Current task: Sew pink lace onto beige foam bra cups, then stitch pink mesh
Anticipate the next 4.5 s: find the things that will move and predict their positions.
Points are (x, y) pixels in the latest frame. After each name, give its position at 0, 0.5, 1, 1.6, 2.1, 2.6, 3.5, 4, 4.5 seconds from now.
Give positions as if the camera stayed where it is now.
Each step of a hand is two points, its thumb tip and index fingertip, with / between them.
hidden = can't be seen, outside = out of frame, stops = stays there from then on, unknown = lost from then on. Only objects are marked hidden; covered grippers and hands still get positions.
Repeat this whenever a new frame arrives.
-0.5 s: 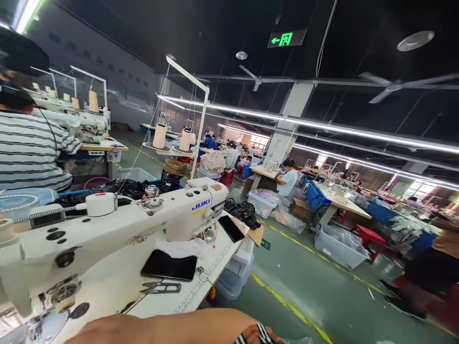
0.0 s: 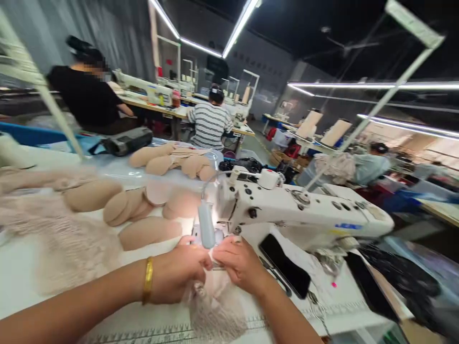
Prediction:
lace-covered beige bra cup: (215, 298) (224, 286) (222, 287) (215, 275) (211, 273) (212, 258) (208, 250) stops
left hand: (192, 297)/(189, 303) (202, 291)/(207, 294) (201, 290)/(204, 294) (202, 265)/(191, 267) (188, 263)/(192, 267) (192, 249)/(197, 252) (205, 264)/(203, 246) (190, 270)/(198, 261) unknown
right hand: (222, 255)/(210, 260) (224, 251)/(209, 251) (224, 251)/(209, 248) (229, 251)/(210, 249) (230, 255)/(220, 263) (236, 247)/(221, 239) (220, 253)/(214, 258) (230, 255)/(228, 264) (223, 252)/(214, 241)

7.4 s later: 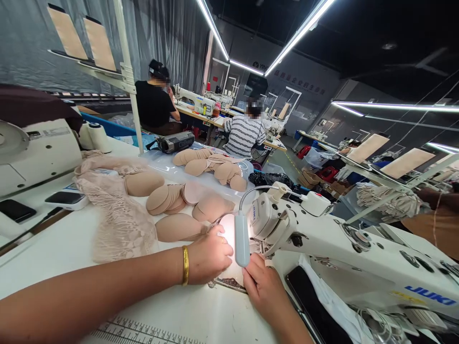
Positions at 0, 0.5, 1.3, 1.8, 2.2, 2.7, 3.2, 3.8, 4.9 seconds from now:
lace-covered beige bra cup: (231, 250) (231, 234) (231, 226) stops
pink lace piece: (124, 235) (124, 235) (115, 303) outside outside (168, 325) outside outside (189, 234)
beige foam bra cup: (156, 201) (156, 201) (156, 201) (156, 201) (156, 201) (161, 233) (168, 286) (154, 337) (214, 257)
left hand: (223, 262)/(219, 269) (217, 273)/(215, 275) (114, 325)/(99, 341) outside/(145, 329) (171, 289)/(153, 293) unknown
right hand: (247, 270)/(237, 269) (248, 270)/(238, 261) (159, 332)/(160, 305) outside/(166, 318) (195, 295)/(192, 306) (200, 277)/(205, 274) (201, 276)/(206, 272) (206, 310)/(200, 314) (241, 279)/(222, 274)

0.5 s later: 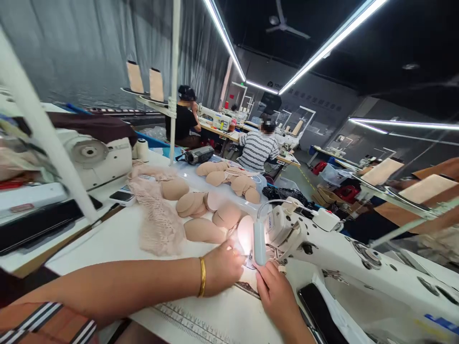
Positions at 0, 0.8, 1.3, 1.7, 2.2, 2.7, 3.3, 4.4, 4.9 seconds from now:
pink lace piece: (162, 232) (163, 276) outside (185, 325) (196, 305) (192, 325) (201, 327) (213, 234) (215, 235)
beige foam bra cup: (185, 205) (185, 205) (185, 205) (185, 205) (190, 231) (198, 272) (195, 302) (232, 258) (234, 258)
left hand: (235, 272)/(233, 274) (164, 290)/(154, 301) (185, 303)/(188, 296) (205, 272)/(188, 275) unknown
right hand: (263, 274)/(254, 265) (196, 302)/(193, 286) (194, 309)/(201, 293) (223, 280)/(217, 292) (223, 270)/(226, 269) (226, 267)/(228, 267) (236, 286)/(232, 288) (256, 280)/(240, 273) (259, 282)/(243, 278)

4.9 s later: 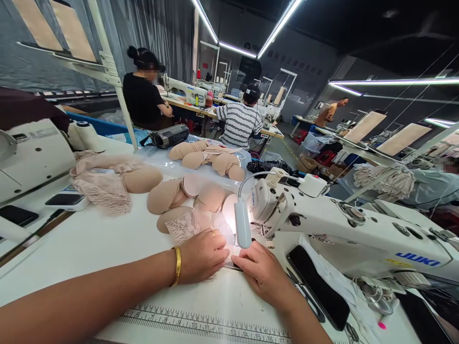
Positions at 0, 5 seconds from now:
pink lace piece: (194, 226) (158, 313)
beige foam bra cup: (219, 243) outside
left hand: (223, 260)/(221, 260) (162, 273)/(176, 275)
right hand: (246, 261)/(230, 261) outside/(203, 297)

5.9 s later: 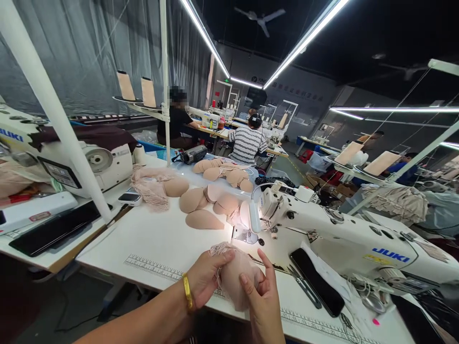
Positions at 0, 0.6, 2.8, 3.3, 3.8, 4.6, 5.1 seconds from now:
pink lace piece: (229, 270) (231, 267) (27, 335) (27, 338) (159, 296) (243, 282) (243, 275)
beige foam bra cup: (240, 277) (243, 274) (3, 343) outside (168, 295) (244, 267) (243, 259)
left hand: (239, 248)/(241, 249) (240, 246)/(241, 248) (40, 328)/(47, 328) outside/(36, 339) (164, 271)/(175, 266) (232, 264)/(232, 264) (232, 259)/(231, 261)

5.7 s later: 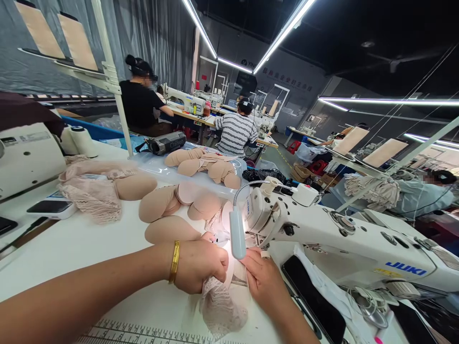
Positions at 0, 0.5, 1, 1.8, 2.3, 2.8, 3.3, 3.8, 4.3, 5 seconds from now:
pink lace piece: (223, 308) (223, 302) (223, 293) (230, 283) (237, 272) (233, 270) (225, 259) (227, 254) (230, 252) (232, 255)
beige foam bra cup: (225, 285) (226, 283) (223, 277) (228, 268) (231, 259) (229, 258) (224, 270) (230, 264) (232, 263) (236, 266)
left hand: (208, 285)/(209, 290) (206, 276)/(207, 282) (197, 264)/(202, 271) (219, 253)/(216, 265) (228, 254)/(226, 264) unknown
right hand: (252, 267)/(233, 258) (252, 268)/(234, 258) (243, 280)/(228, 279) (252, 276)/(235, 271) (256, 261)/(247, 255) (256, 260)/(247, 251) (255, 269)/(242, 268) (253, 268)/(234, 256) (254, 262)/(238, 242) (258, 257)/(249, 248)

